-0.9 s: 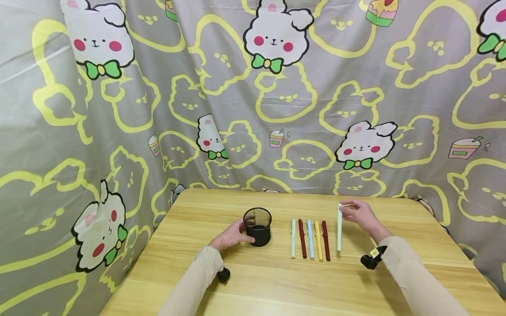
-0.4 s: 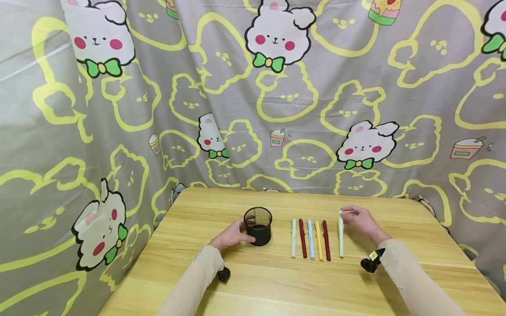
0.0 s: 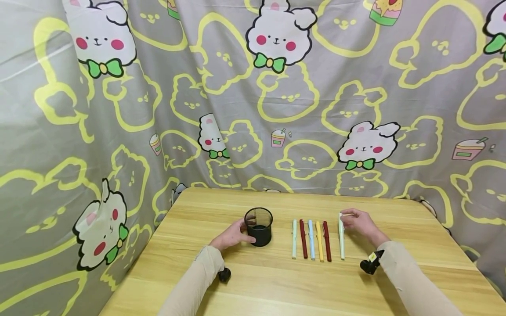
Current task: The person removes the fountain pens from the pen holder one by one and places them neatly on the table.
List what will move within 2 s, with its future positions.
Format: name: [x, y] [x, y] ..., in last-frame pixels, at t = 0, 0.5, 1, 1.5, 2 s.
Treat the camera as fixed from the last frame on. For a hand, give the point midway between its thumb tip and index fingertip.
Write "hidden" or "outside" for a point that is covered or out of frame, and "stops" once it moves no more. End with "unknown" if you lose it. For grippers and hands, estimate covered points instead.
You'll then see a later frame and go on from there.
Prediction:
right hand: [343, 216] [341, 222] [340, 223] [337, 225] [335, 226]

